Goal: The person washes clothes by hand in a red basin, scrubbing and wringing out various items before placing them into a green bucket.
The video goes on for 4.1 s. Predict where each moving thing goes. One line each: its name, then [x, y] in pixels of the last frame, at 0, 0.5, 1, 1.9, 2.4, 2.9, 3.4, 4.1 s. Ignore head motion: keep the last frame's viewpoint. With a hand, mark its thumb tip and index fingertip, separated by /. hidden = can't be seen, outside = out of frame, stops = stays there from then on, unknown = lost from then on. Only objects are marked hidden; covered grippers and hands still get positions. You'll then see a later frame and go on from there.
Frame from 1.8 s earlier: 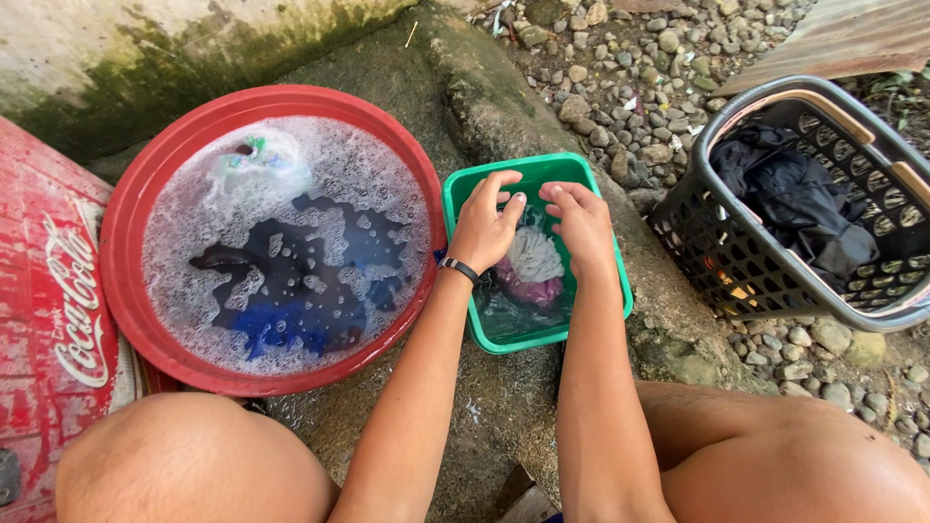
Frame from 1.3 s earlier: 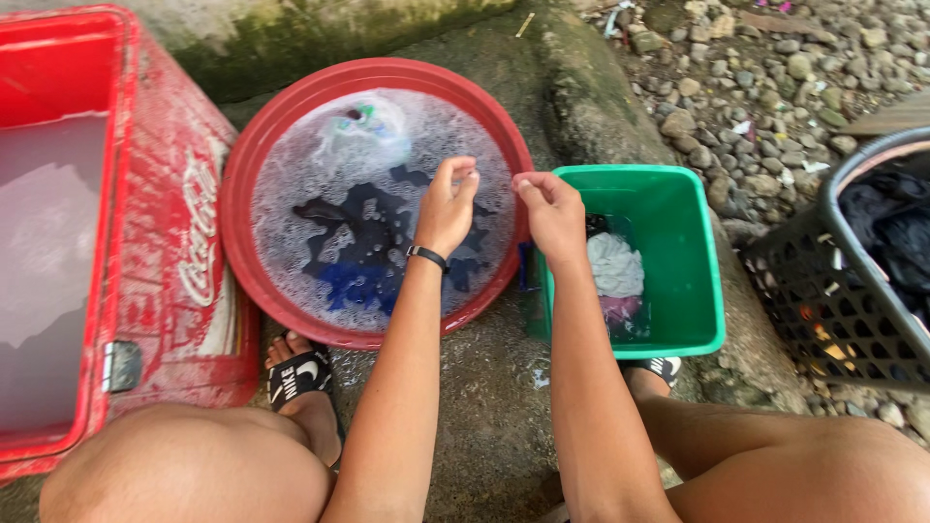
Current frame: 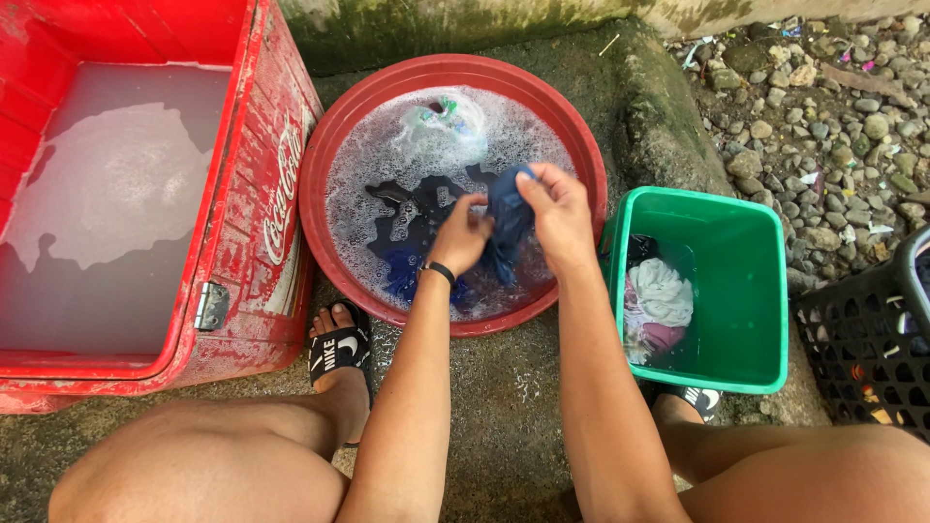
slate blue cloth: [507, 218] [494, 227] [483, 245] [510, 238] [476, 269] [478, 267] [484, 244] [477, 201]
left hand: [494, 221]/[484, 202] [470, 237]/[459, 233] [482, 245]/[474, 247] [498, 202]/[505, 222] [468, 292]/[462, 278] [484, 209]/[486, 216] [458, 222]/[470, 235] [445, 176]/[451, 180]
right hand: [522, 177]/[513, 177] [527, 239]/[518, 203] [493, 292]/[499, 276] [525, 187]/[536, 212] [491, 288]/[490, 272] [491, 266]/[492, 254] [507, 205]/[499, 212] [515, 188]/[531, 173]

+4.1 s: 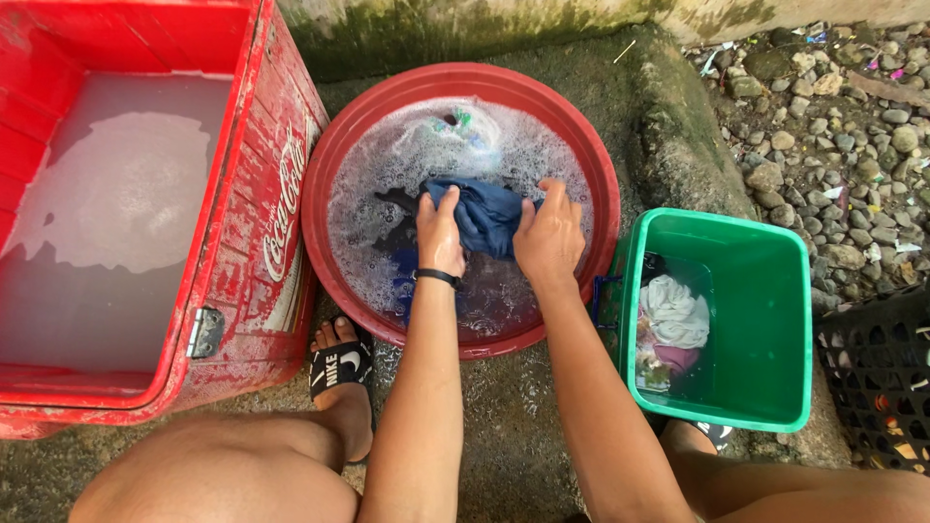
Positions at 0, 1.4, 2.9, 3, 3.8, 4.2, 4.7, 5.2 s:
slate blue cloth: [484, 214] [482, 256] [486, 273] [491, 263] [498, 260] [513, 223] [490, 257] [488, 242]
left hand: [452, 187]/[457, 190] [464, 245]/[466, 252] [479, 266]/[482, 271] [472, 230]/[484, 238] [490, 231]/[502, 238] [467, 202]/[478, 203] [473, 294]/[463, 287] [450, 210]/[462, 211]
right hand: [524, 202]/[541, 187] [496, 266]/[489, 262] [512, 315]/[518, 302] [504, 309]/[517, 293] [464, 262]/[474, 279] [558, 216]/[571, 228] [508, 302]/[508, 282] [503, 280]/[519, 259]

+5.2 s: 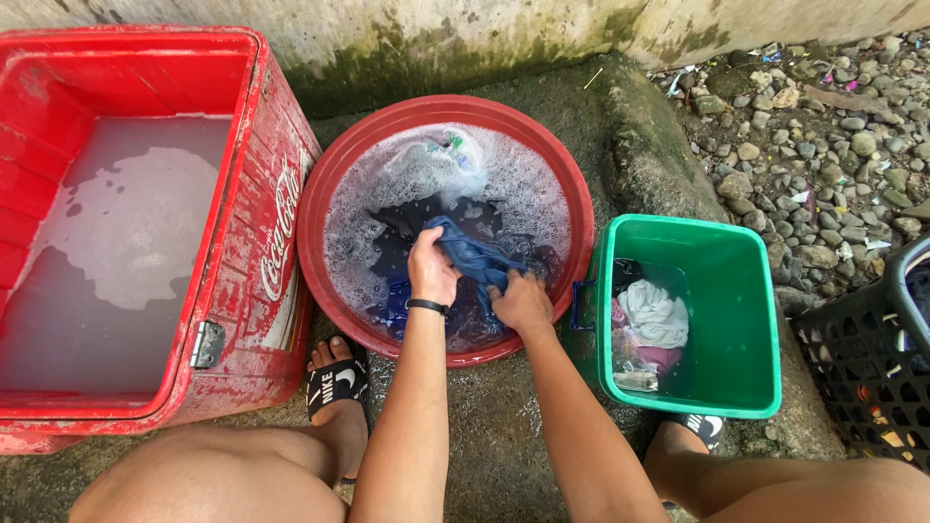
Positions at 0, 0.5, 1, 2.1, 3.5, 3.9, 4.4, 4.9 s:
slate blue cloth: [475, 257] [470, 284] [483, 225] [451, 259] [482, 267] [481, 296] [469, 288] [490, 263]
left hand: [438, 229]/[449, 229] [452, 262]/[476, 273] [457, 211]/[475, 222] [417, 230]/[434, 228] [462, 282]/[452, 286] [471, 291]/[464, 292] [446, 266]/[454, 275] [472, 247]/[489, 252]
right hand: [492, 291]/[506, 272] [479, 276]/[471, 275] [504, 233]/[513, 234] [486, 293]/[495, 285] [491, 301]/[503, 262] [503, 326]/[505, 310] [479, 271]/[479, 274] [474, 250]/[486, 262]

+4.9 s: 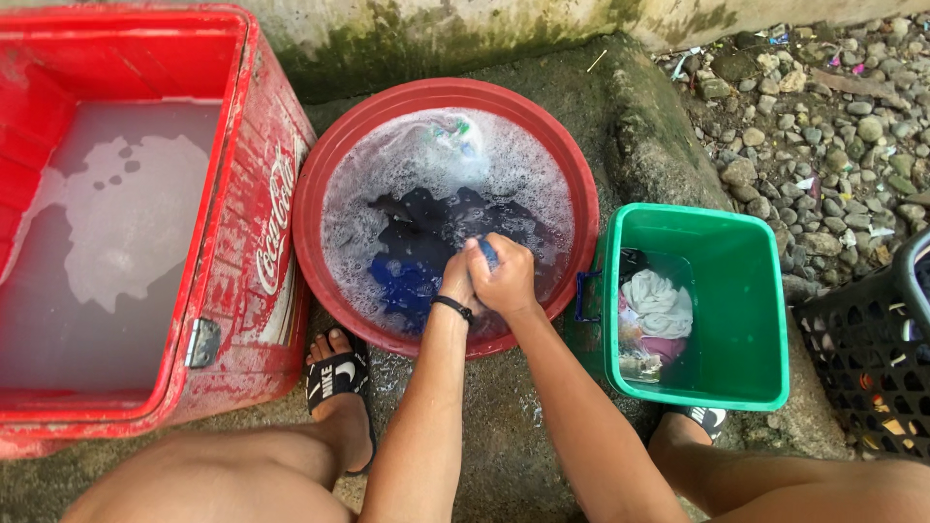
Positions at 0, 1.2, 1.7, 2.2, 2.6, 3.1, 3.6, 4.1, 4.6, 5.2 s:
slate blue cloth: [487, 256] [469, 270] [494, 261] [486, 239] [464, 259] [485, 250] [484, 265] [514, 255] [476, 252] [477, 257]
left hand: [469, 239]/[485, 243] [456, 230]/[452, 237] [487, 234]/[499, 247] [454, 226]/[448, 228] [472, 312]/[462, 299] [468, 198]/[475, 192] [459, 253]/[477, 259] [498, 219]/[507, 232] [482, 288]/[464, 268] [467, 232]/[455, 228]
right hand: [470, 245]/[483, 257] [483, 264]/[478, 262] [484, 249]/[488, 257] [509, 241]/[522, 229] [494, 309]/[495, 271] [476, 299]/[489, 265] [481, 262]/[471, 267] [524, 222]/[532, 235] [494, 294]/[492, 256] [496, 291]/[501, 287]

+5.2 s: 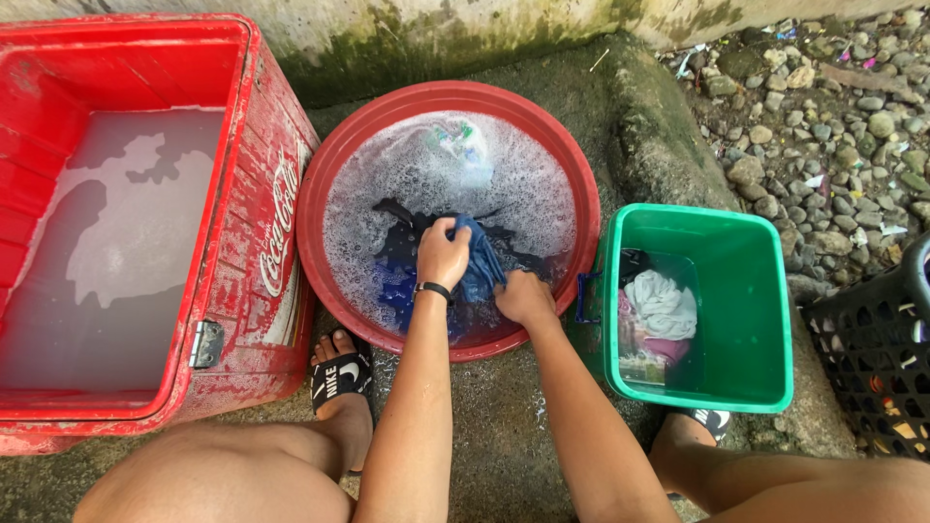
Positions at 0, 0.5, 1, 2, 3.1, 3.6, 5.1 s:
slate blue cloth: [478, 257] [490, 267] [477, 275] [464, 241] [485, 260] [491, 265] [482, 268]
left hand: [468, 232]/[456, 228] [462, 257]/[484, 284] [478, 240]/[488, 237] [485, 267]/[473, 253] [459, 260]/[487, 289] [487, 217]/[501, 229] [478, 234]/[499, 237]
right hand: [498, 291]/[503, 287] [504, 253]/[493, 250] [450, 268]/[467, 281] [502, 247]/[501, 225] [505, 243]/[495, 256] [491, 225]/[499, 241] [457, 268]/[462, 270]

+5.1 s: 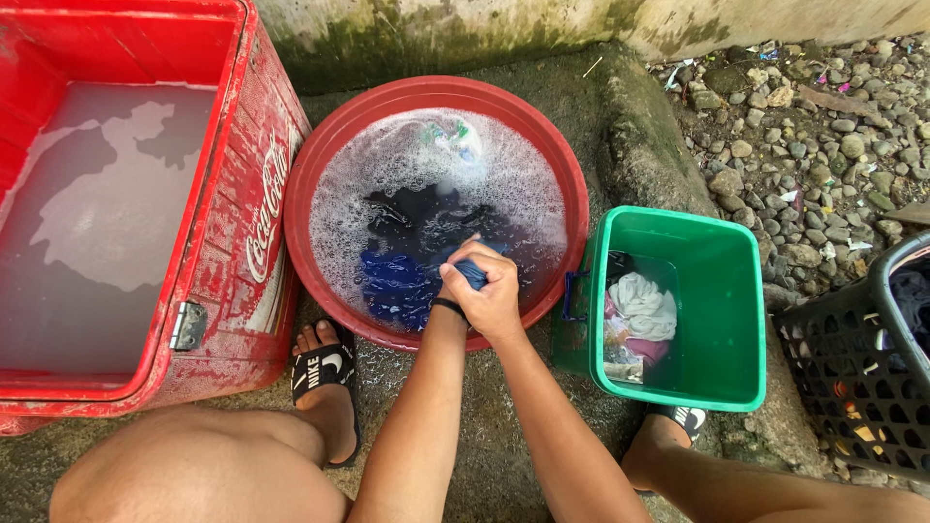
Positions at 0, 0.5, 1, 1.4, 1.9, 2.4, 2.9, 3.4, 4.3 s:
slate blue cloth: [471, 270] [501, 256] [460, 240] [469, 296] [485, 276] [455, 276] [467, 250] [443, 275] [494, 232]
left hand: [466, 237]/[487, 240] [504, 221]/[498, 244] [482, 268]/[472, 253] [459, 313]/[455, 297] [476, 268]/[483, 311] [455, 236]/[465, 247] [470, 253]/[456, 264] [452, 315]/[439, 311] [472, 240]/[474, 208]
right hand: [447, 268]/[452, 270] [517, 234]/[512, 243] [502, 261]/[498, 221] [485, 324]/[478, 293] [490, 282]/[490, 270] [434, 277]/[448, 284] [494, 256]/[508, 258] [482, 303]/[488, 294] [538, 226]/[533, 219]

